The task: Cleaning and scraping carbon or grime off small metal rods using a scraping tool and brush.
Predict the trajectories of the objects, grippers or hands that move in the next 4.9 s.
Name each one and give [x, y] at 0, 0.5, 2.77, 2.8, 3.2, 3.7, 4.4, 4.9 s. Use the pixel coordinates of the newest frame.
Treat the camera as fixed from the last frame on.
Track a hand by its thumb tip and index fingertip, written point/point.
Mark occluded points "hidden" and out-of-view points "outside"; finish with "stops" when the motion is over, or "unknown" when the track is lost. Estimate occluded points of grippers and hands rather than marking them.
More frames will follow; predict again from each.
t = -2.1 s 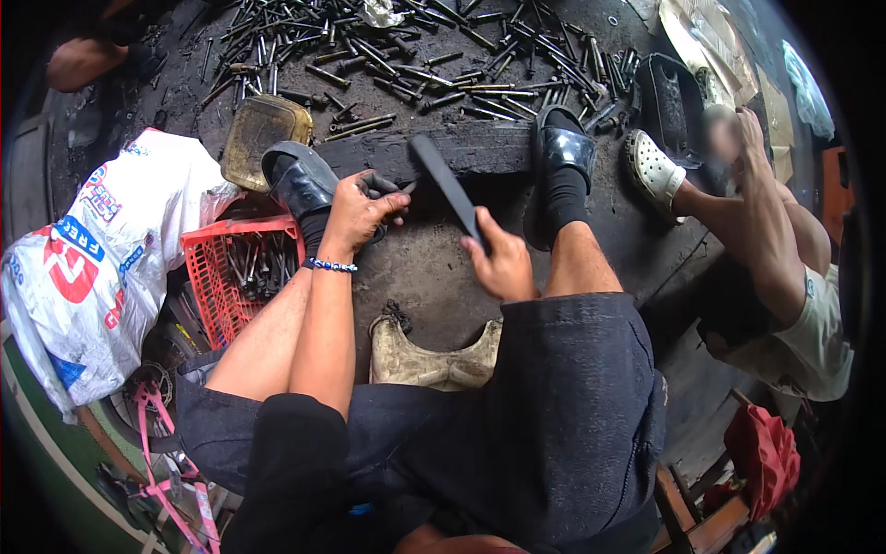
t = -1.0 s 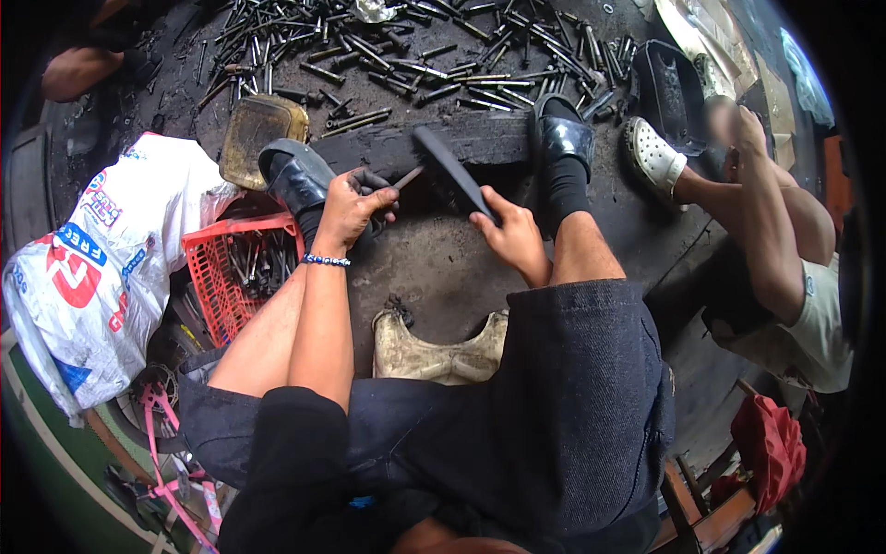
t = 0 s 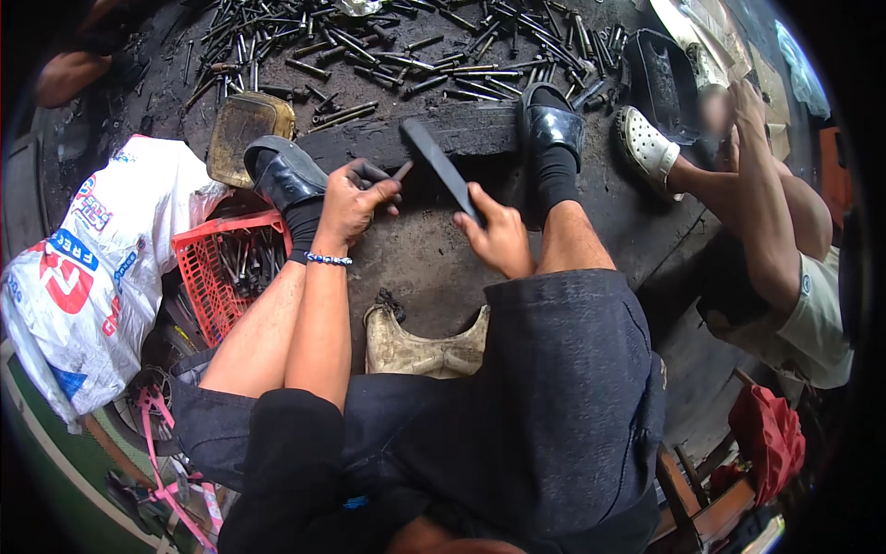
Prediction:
black wire brush: [440, 166] [416, 167] [415, 172] [416, 176] [444, 153] [449, 159] [446, 156] [447, 179]
long metal bolt: [393, 177] [374, 185] [381, 178] [385, 177] [387, 172] [399, 175] [391, 172] [410, 195]
left hand: [400, 187]/[389, 186] [372, 184]/[365, 185] [374, 182]/[372, 181] [375, 182]/[373, 182] [374, 179]/[370, 181] [394, 182]/[386, 179] [383, 177]/[378, 177] [417, 204]/[410, 189]
right hand: [462, 218]/[471, 186] [442, 209]/[451, 179] [430, 223]/[441, 188] [434, 220]/[445, 186] [448, 205]/[460, 172] [452, 205]/[463, 175] [445, 207]/[457, 177] [468, 223]/[479, 191]

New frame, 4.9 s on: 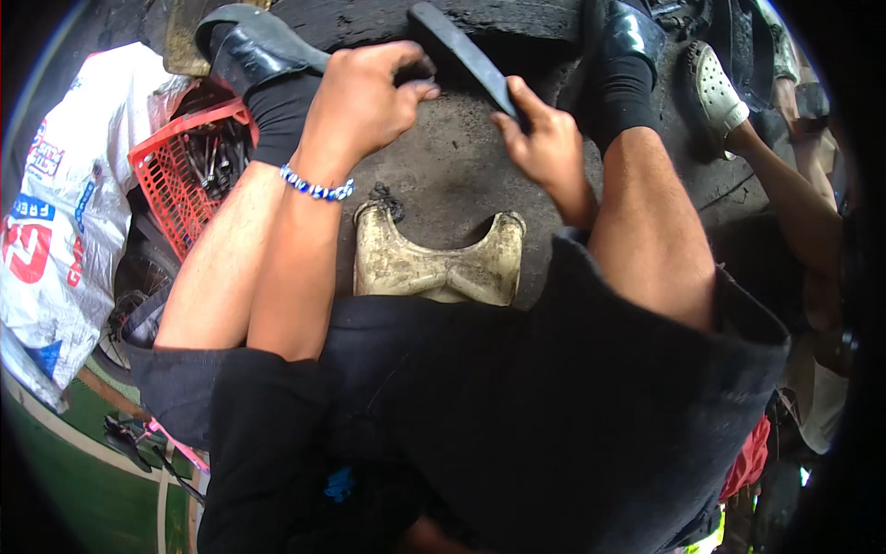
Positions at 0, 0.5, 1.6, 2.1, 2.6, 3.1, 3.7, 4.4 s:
black wire brush: [467, 58] [529, 47] [528, 61] [521, 59] [474, 40] [462, 39] [476, 30] [492, 31]
long metal bolt: [415, 72] [406, 35] [418, 49] [408, 45] [401, 53] [395, 60] [403, 51] [410, 52]
left hand: [424, 85]/[416, 64] [392, 62]/[380, 37] [396, 81]/[382, 93] [388, 78]/[371, 69] [400, 70]/[385, 58] [398, 71]/[383, 61] [400, 76]/[383, 72] [407, 69]/[391, 72]
right hand: [489, 116]/[508, 78] [516, 103]/[538, 75] [516, 114]/[533, 92] [513, 113]/[530, 90] [488, 105]/[502, 75] [481, 108]/[498, 69] [493, 94]/[509, 63] [484, 99]/[506, 66]

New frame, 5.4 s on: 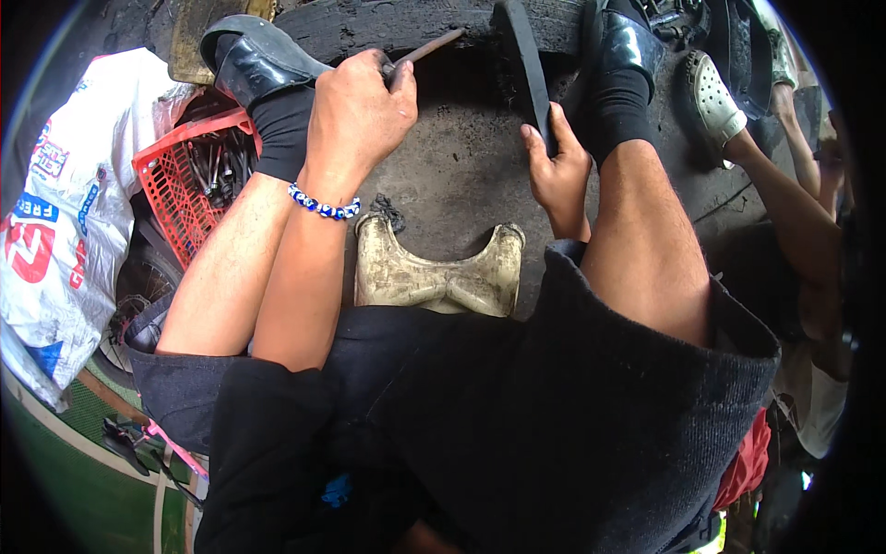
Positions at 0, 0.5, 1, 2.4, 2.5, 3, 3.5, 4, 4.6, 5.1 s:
black wire brush: [527, 66] [535, 66] [485, 54] [465, 51] [466, 52] [464, 51] [467, 53] [445, 68] [458, 58] [493, 50]
long metal bolt: [422, 51] [424, 49] [411, 59] [389, 65] [393, 65] [396, 65] [402, 65] [399, 70] [391, 58] [411, 57]
left hand: [411, 65]/[385, 78] [409, 64]/[384, 81] [413, 67]/[390, 81] [386, 71]/[369, 86] [387, 72]/[371, 90] [393, 71]/[376, 87] [398, 72]/[383, 89] [391, 71]/[376, 88] [382, 62]/[367, 77] [385, 77]/[371, 89]
right hand: [527, 128]/[545, 105] [527, 121]/[546, 95] [502, 107]/[519, 76] [481, 109]/[502, 75] [478, 109]/[495, 75] [484, 113]/[498, 77] [483, 110]/[500, 73] [470, 126]/[484, 84] [468, 119]/[487, 82] [498, 107]/[518, 74]

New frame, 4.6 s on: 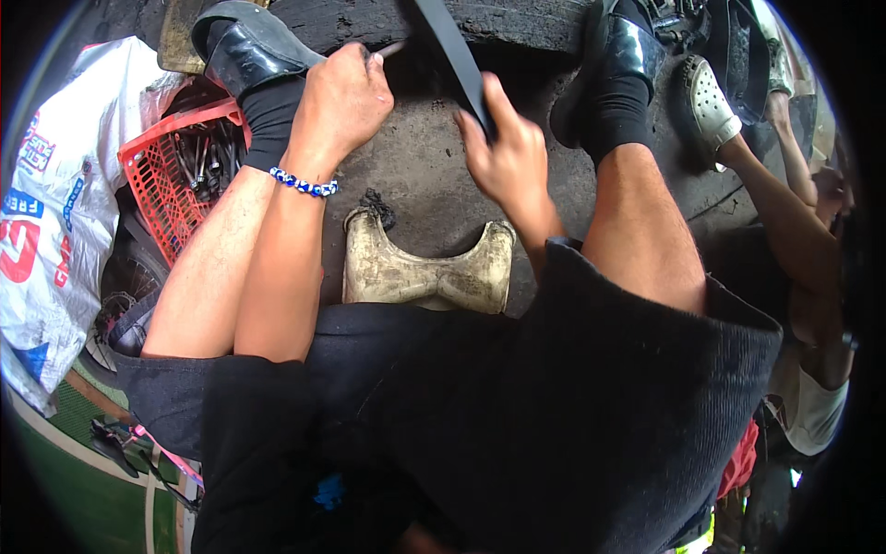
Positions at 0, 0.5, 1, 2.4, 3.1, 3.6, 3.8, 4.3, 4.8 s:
black wire brush: [454, 54] [489, 47] [481, 35] [482, 48] [455, 76] [457, 80] [444, 88] [458, 91] [466, 63]
long metal bolt: [386, 53] [406, 52] [408, 55] [407, 56] [395, 71] [390, 77] [431, 39] [393, 78] [397, 64]
left hand: [376, 56]/[360, 71] [378, 72]/[364, 83] [389, 75]/[373, 83] [393, 82]/[379, 77] [396, 81]/[382, 75] [395, 92]/[379, 80] [388, 91]/[369, 78] [398, 98]/[383, 84] [388, 89]/[377, 76]
right hand: [462, 117]/[482, 80] [492, 105]/[514, 73] [488, 101]/[507, 64] [493, 113]/[512, 81] [483, 141]/[500, 104] [483, 142]/[498, 100] [489, 143]/[501, 101] [494, 149]/[510, 111] [485, 132]/[504, 92]

